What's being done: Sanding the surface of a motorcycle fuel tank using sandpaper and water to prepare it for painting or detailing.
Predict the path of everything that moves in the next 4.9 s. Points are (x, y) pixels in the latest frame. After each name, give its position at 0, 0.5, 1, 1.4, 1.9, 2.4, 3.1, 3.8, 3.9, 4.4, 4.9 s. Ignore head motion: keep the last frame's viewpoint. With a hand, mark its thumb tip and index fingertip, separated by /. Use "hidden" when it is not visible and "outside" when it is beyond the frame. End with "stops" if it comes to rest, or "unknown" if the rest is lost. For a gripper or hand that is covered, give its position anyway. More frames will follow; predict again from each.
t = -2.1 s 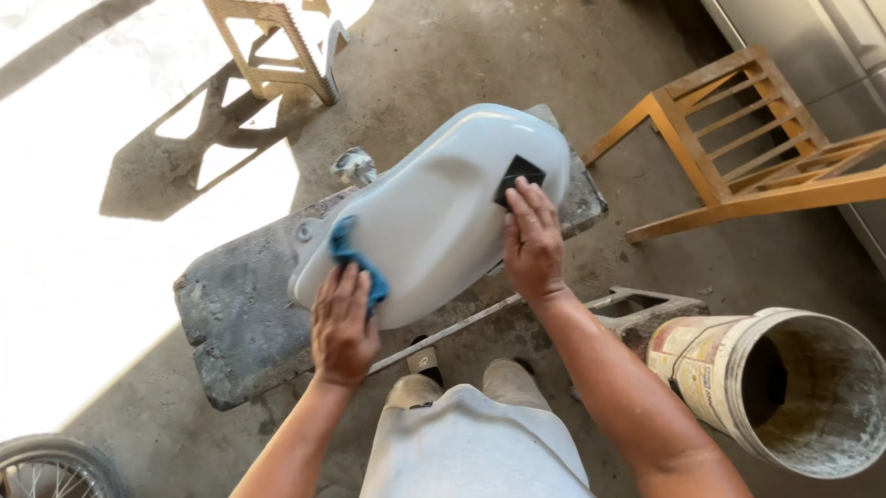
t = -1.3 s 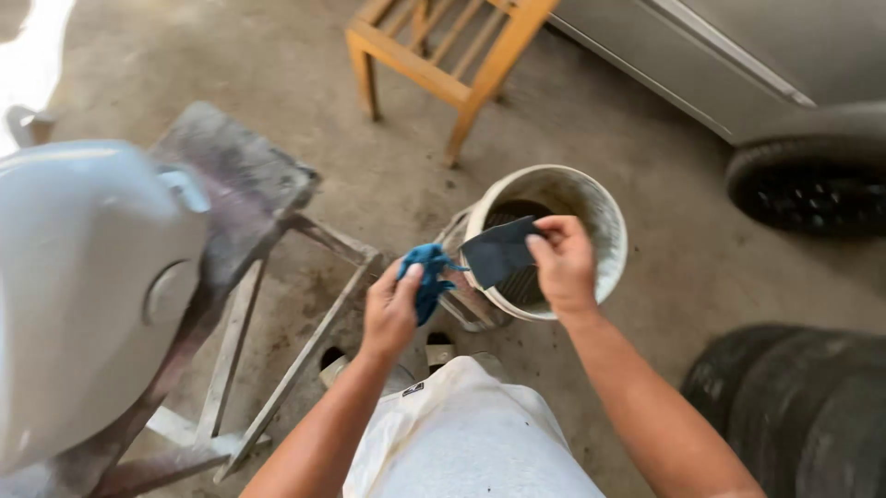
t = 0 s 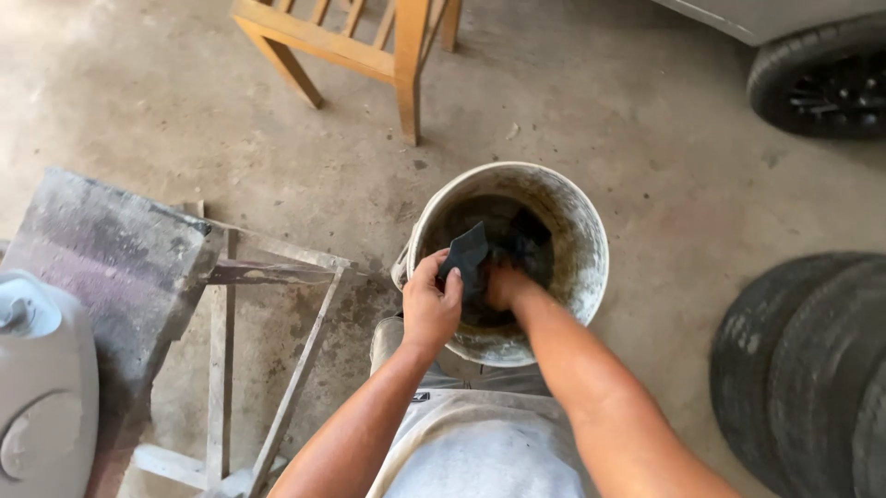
black sandpaper piece: (465, 257) (483, 256) (491, 280) (465, 282) (508, 301) (508, 279) (518, 280) (471, 275) (467, 273) (474, 288) (477, 279)
blue cloth rag: (514, 270) (520, 295) (513, 241) (491, 276) (521, 266) (535, 299) (537, 317) (514, 296) (515, 296) (523, 300) (533, 305)
left hand: (456, 269)/(451, 256) (471, 270)/(470, 268) (482, 285)/(481, 288) (456, 296)/(455, 293) (510, 296)/(514, 292) (504, 282)/(503, 284) (512, 272)/(515, 266) (468, 268)/(474, 268) (465, 268)/(468, 266) (471, 280)/(477, 279) (475, 272)/(479, 265)
right hand: (483, 289)/(482, 251) (541, 302)/(525, 280) (511, 224)/(522, 219) (494, 286)/(493, 272) (522, 274)/(526, 262) (533, 270)/(530, 250) (524, 278)/(506, 273) (534, 271)/(526, 264) (537, 267)/(534, 256) (503, 330)/(498, 322) (552, 331)/(554, 320)

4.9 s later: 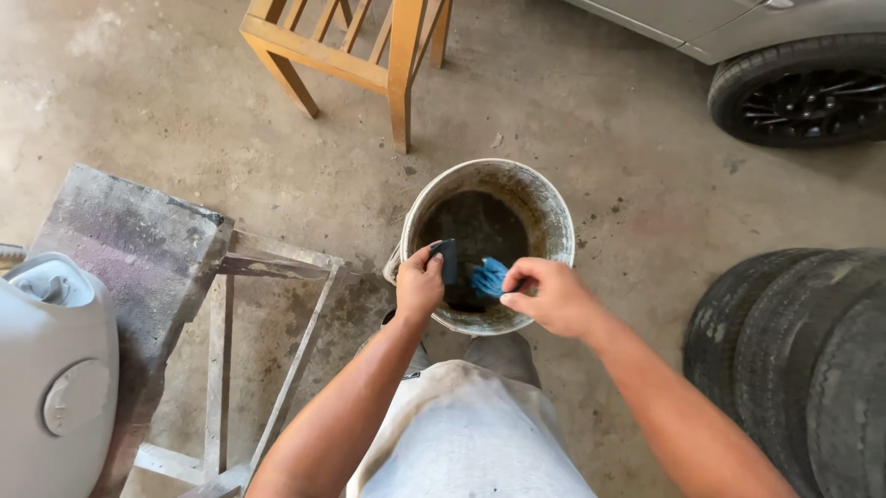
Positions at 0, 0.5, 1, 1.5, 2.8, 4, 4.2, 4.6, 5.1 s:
black sandpaper piece: (443, 260) (482, 260) (454, 310) (257, 424) (139, 400) outside outside outside outside
blue cloth rag: (489, 277) (498, 244) (490, 288) (270, 388) (98, 351) outside outside outside outside
left hand: (441, 253)/(445, 247) (491, 267)/(503, 259) (448, 313)/(450, 300) (250, 427)/(251, 408) (130, 404)/(128, 390) outside outside outside outside
right hand: (505, 299)/(508, 290) (492, 241)/(492, 236) (508, 247)/(491, 259) (271, 364)/(274, 378) (78, 356)/(93, 332) outside outside outside outside

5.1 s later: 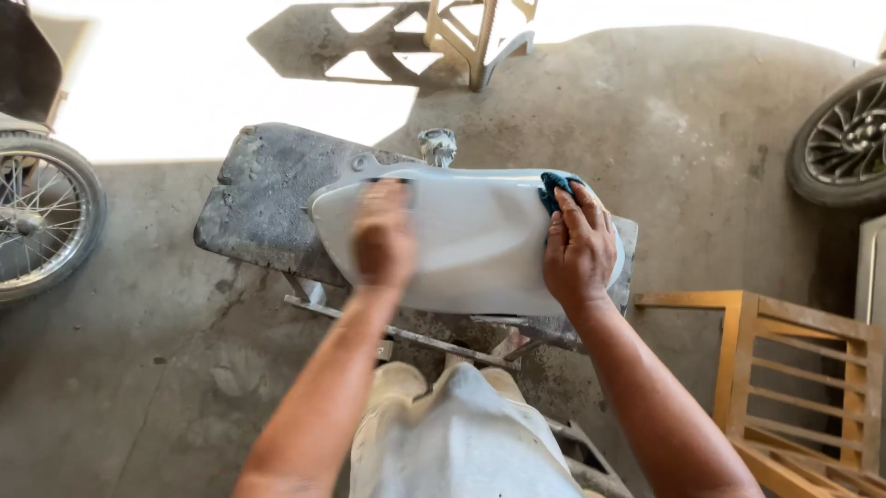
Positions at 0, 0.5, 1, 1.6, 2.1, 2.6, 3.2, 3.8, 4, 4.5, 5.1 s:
black sandpaper piece: (393, 191) (474, 196) (495, 241) (349, 256) (353, 253) (358, 227) (544, 203) (400, 195) (324, 207) (286, 212) (301, 212)
blue cloth rag: (556, 190) (557, 193) (560, 194) (561, 194) (564, 191) (565, 198) (582, 188) (566, 202) (529, 188) (335, 215) (304, 195)
left hand: (398, 201)/(397, 183) (481, 209)/(479, 193) (470, 251)/(487, 239) (356, 274)/(362, 254) (366, 277)/(365, 254) (394, 240)/(397, 226) (540, 228)/(548, 205) (401, 212)/(407, 193) (332, 226)/(329, 203) (281, 211)/(285, 198) (293, 213)/(304, 204)
right hand: (559, 215)/(559, 190) (558, 217)/(559, 193) (562, 217)/(562, 195) (563, 217)/(564, 195) (566, 213)/(567, 192) (570, 220)/(567, 198) (587, 214)/(585, 183) (550, 218)/(572, 191) (503, 210)/(536, 180) (360, 252)/(345, 219) (317, 239)/(306, 199)

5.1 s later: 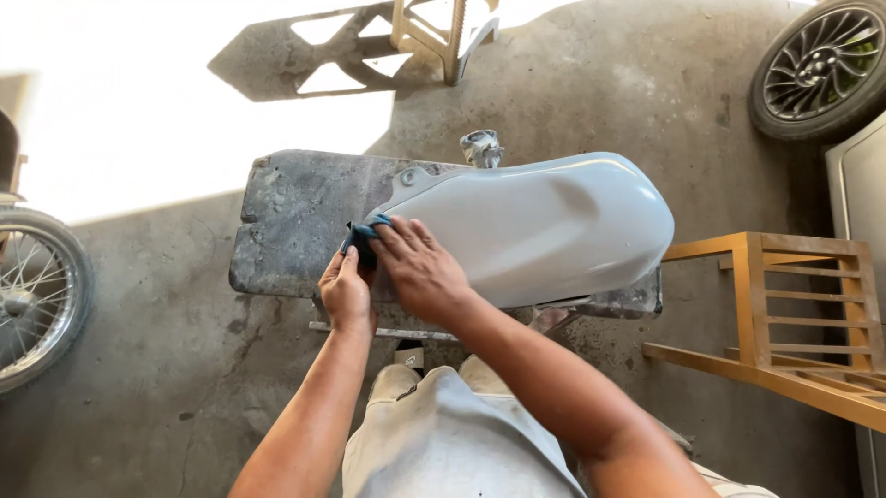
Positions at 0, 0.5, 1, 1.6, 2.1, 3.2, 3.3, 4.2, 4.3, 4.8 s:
black sandpaper piece: (357, 245) (560, 240) (575, 225) (617, 208) (577, 170) (416, 204) (399, 215) (460, 182) (457, 179) (449, 176)
blue cloth rag: (374, 228) (653, 182) (655, 179) (660, 176) (665, 179) (656, 183) (652, 181) (539, 181) stops
left hand: (351, 248)/(357, 236) (568, 264)/(574, 242) (588, 245)/(590, 223) (611, 236)/(608, 213) (607, 196)/(602, 175) (421, 220)/(414, 204) (404, 228)/(395, 213) (462, 198)/(453, 175) (455, 189)/(447, 172) (442, 183)/(439, 183)
right hand: (396, 269)/(375, 232) (656, 209)/(659, 184) (661, 205)/(656, 183) (667, 201)/(664, 176) (676, 201)/(673, 176) (665, 202)/(662, 179) (656, 200)/(656, 177) (542, 208)/(546, 179) stops

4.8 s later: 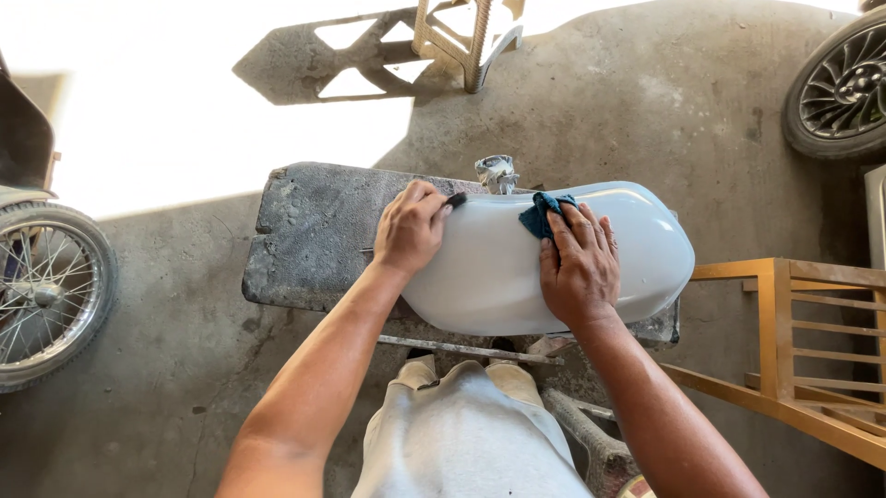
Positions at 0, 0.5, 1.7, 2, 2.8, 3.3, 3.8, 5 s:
black sandpaper piece: (454, 201) (460, 197) (398, 236) (373, 257) (513, 275) (442, 276) (429, 289) (339, 287)
blue cloth rag: (545, 213) (545, 214) (513, 213) (399, 234) (656, 231) (644, 239) (653, 235) (519, 229)
left hand: (447, 208)/(443, 207) (447, 202)/(449, 205) (390, 253)/(391, 242) (365, 271)/(364, 260) (507, 295)/(516, 273) (449, 290)/(443, 275) (454, 305)/(448, 286) (334, 285)/(344, 288)
right hand: (548, 241)/(552, 211) (548, 242)/(552, 210) (510, 238)/(520, 206) (405, 263)/(397, 233) (662, 257)/(670, 231) (654, 266)/(653, 237) (663, 258)/(661, 232) (530, 255)/(525, 228)

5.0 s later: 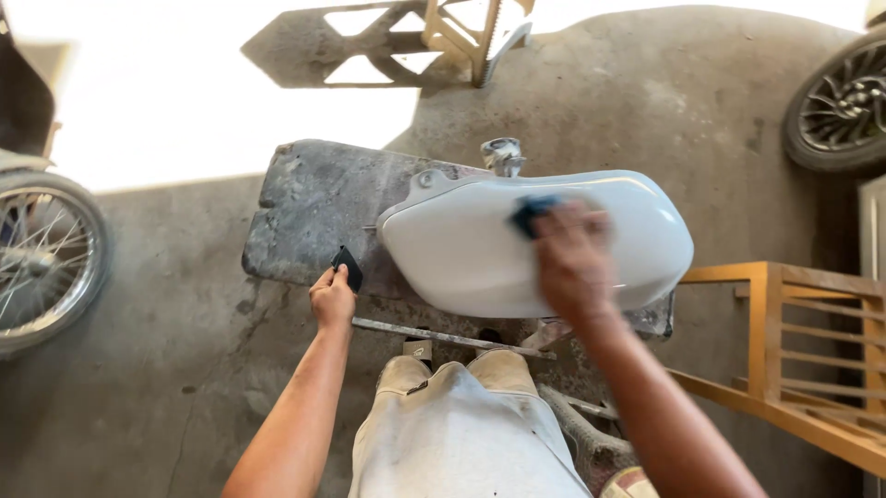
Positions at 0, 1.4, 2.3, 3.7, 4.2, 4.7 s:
black sandpaper piece: (347, 268) (360, 210) (389, 194) (413, 228) (429, 226) (431, 190)
blue cloth rag: (536, 214) (671, 294) (690, 263) (556, 194) (551, 189) (544, 184)
left hand: (342, 266)/(352, 270) (357, 212)/(361, 212) (380, 198)/(382, 204) (409, 238)/(410, 220) (457, 257)/(430, 217) (476, 214)/(433, 180)
right hand: (545, 241)/(541, 214) (701, 266)/(671, 261) (686, 227)/(675, 242) (529, 227)/(543, 194) (534, 216)/(542, 188) (529, 219)/(532, 188)

